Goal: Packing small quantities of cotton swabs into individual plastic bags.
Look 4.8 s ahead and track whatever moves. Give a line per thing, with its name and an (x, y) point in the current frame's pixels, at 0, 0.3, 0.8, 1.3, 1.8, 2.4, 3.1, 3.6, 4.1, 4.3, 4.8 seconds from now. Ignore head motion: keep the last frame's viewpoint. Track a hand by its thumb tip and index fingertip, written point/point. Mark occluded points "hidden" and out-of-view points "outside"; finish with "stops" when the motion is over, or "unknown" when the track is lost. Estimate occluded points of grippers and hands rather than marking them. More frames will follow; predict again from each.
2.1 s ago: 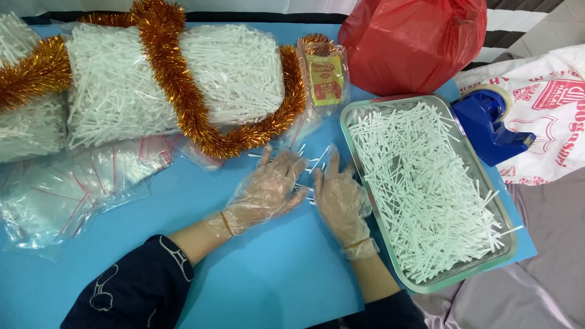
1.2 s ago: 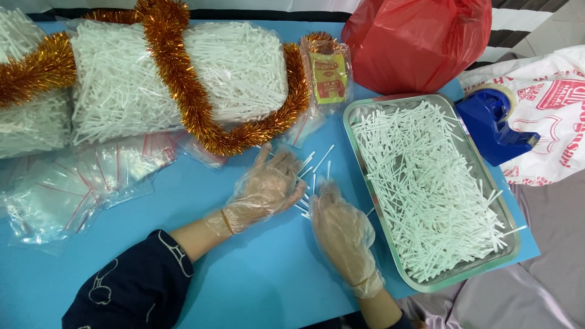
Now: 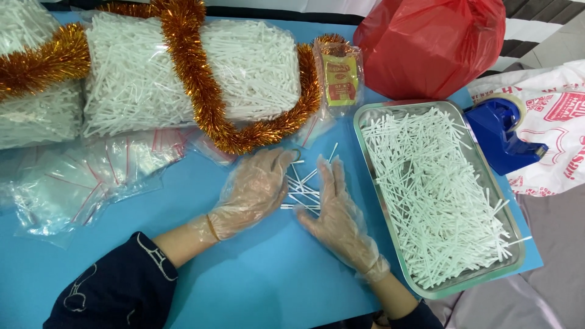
bunch of white cotton swabs: (303, 194) (297, 187) (307, 186) (319, 186) (308, 198) (296, 198) (280, 204) (266, 210) (263, 209) (262, 210) (266, 214)
left hand: (299, 175)/(293, 160) (279, 172)/(272, 166) (296, 181)/(285, 177) (290, 177)/(287, 170) (281, 191)/(308, 189) (265, 185)/(264, 175) (264, 215)/(250, 219) (273, 224)/(277, 232) (274, 216)/(274, 224) (272, 210)/(263, 233) (280, 221)/(261, 241)
right hand: (293, 212)/(319, 158) (290, 199)/(308, 162) (307, 192)/(311, 184) (323, 193)/(327, 185) (305, 193)/(298, 212) (283, 206)/(288, 218) (248, 224)/(235, 206) (261, 211)/(260, 167) (265, 210)/(265, 192) (279, 201)/(275, 183) (261, 207)/(259, 185)

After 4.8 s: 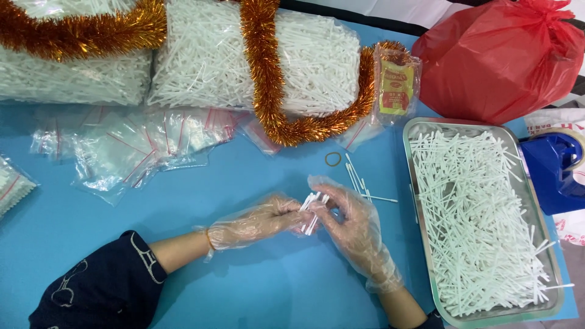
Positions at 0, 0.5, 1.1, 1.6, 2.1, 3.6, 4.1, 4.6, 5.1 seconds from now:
bunch of white cotton swabs: (312, 210) (311, 211) (298, 193) (295, 192) (299, 198) (302, 210) (295, 191) (307, 214) (300, 225)
left hand: (324, 220)/(302, 236) (314, 216)/(304, 230) (312, 190)/(318, 205) (307, 187)/(312, 202) (296, 212)/(303, 214) (309, 220)/(314, 228) (304, 200)/(322, 207) (296, 228)/(315, 203) (300, 235)/(325, 221)
right hand: (307, 203)/(309, 181) (309, 206)/(311, 193) (325, 210)/(327, 201) (329, 202)/(326, 193) (340, 192)/(346, 171) (338, 203)/(343, 201) (300, 215)/(296, 209) (304, 223)/(310, 190) (300, 230)/(292, 212)

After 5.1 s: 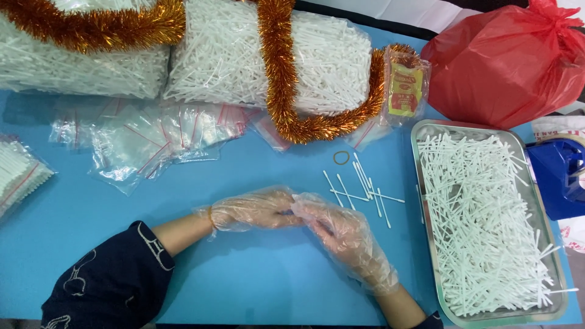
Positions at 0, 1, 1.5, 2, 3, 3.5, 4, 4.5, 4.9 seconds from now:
bunch of white cotton swabs: (307, 218) (289, 242) (267, 193) (272, 179) stops
bunch of white cotton swabs: (342, 192) (342, 192) (342, 192) (342, 192) (345, 198) (351, 204) (351, 175) (350, 173) (352, 182)
left hand: (308, 225)/(333, 214) (291, 242)/(316, 227) (254, 184)/(244, 194) (247, 184)/(252, 180) (319, 200)/(330, 182) (324, 187)/(329, 194) (310, 157)/(322, 166) (343, 187)/(348, 186) (352, 197)/(357, 194)
right hand: (308, 222)/(300, 204) (289, 224)/(282, 219) (263, 170)/(261, 162) (279, 183)/(271, 162) (353, 205)/(353, 190) (353, 211)/(353, 194) (348, 217)/(356, 219) (365, 187)/(359, 187) (347, 184)/(345, 186)

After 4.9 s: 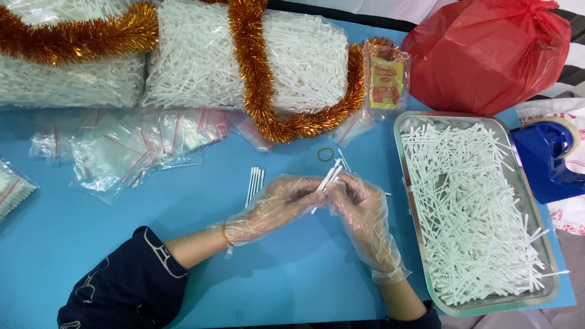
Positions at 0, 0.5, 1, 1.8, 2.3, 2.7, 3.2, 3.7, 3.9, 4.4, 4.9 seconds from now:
bunch of white cotton swabs: (327, 181) (331, 184) (329, 187) (324, 185) (325, 187) (323, 179) (332, 183) (332, 183) (344, 179) (314, 195) (334, 185)
left hand: (330, 195)/(336, 192) (327, 196)/(326, 195) (327, 200)/(324, 195) (325, 192)/(323, 197) (319, 197)/(319, 205) (327, 189)/(331, 192) (327, 199)/(334, 192) (325, 197)/(333, 192) (326, 192)/(332, 186) (312, 199)/(314, 192) (328, 201)/(325, 178)
right hand: (326, 183)/(324, 185) (340, 182)/(338, 181) (329, 189)/(334, 179) (346, 191)/(340, 189) (337, 198)/(332, 195) (361, 183)/(361, 176) (332, 189)/(323, 181) (328, 189)/(322, 189) (343, 180)/(336, 181) (310, 205)/(308, 202) (321, 192)/(317, 193)

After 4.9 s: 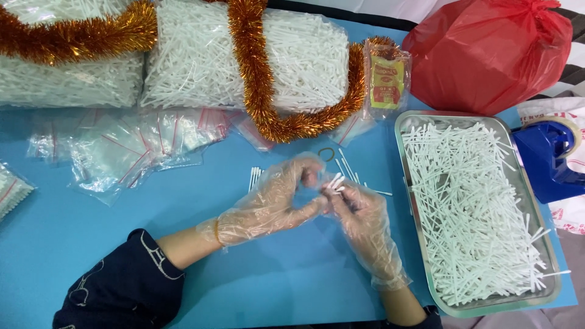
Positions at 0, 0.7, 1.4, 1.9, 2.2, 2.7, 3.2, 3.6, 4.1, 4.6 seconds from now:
bunch of white cotton swabs: (255, 178) (255, 178) (255, 178) (255, 178) (255, 178) (255, 178) (255, 178) (255, 178) (255, 178) (242, 189)
bunch of white cotton swabs: (335, 184) (326, 192) (315, 168) (313, 167) (310, 165) (327, 190) (309, 193) (294, 196) (256, 181) (252, 187)
left hand: (328, 200)/(325, 177) (320, 205)/(320, 210) (316, 181)/(322, 182) (316, 177)/(321, 176) (319, 172)/(323, 171) (323, 202)/(332, 194) (316, 203)/(316, 201) (300, 206)/(303, 201) (232, 196)/(240, 168) (230, 201)/(236, 173)
right hand: (321, 191)/(317, 193) (316, 196)/(321, 176) (359, 178)/(355, 170) (341, 183)/(347, 184) (347, 176)/(350, 182) (331, 188)/(332, 183) (313, 206)/(312, 194) (302, 221)/(293, 210) (252, 205)/(241, 197) (251, 213)/(244, 194)

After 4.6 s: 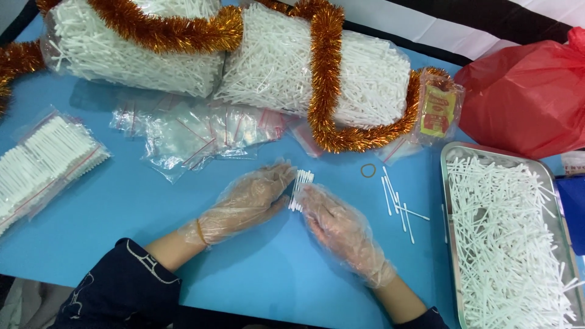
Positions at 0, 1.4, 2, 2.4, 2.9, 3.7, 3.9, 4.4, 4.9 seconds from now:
bunch of white cotton swabs: (305, 189) (319, 187) stops
bunch of white cotton swabs: (397, 201) (394, 203) (409, 196) (389, 190) (392, 200) (376, 183) (372, 182) (372, 187) (384, 208)
left hand: (289, 199)/(297, 173) (370, 189)/(367, 201) (401, 201)/(408, 208) (375, 198)/(381, 203) (389, 216)/(397, 213) (383, 189)/(386, 195) (381, 185)/(385, 190) (384, 198)/(390, 205) (381, 206)/(388, 210)
right hand: (304, 213)/(302, 194) (404, 211)/(412, 221) (418, 195)/(411, 198) (391, 198)/(389, 196) (395, 199)/(393, 191) (387, 215)/(393, 206) (368, 210)/(375, 206) (374, 213)/(381, 210) (380, 214)/(384, 193)

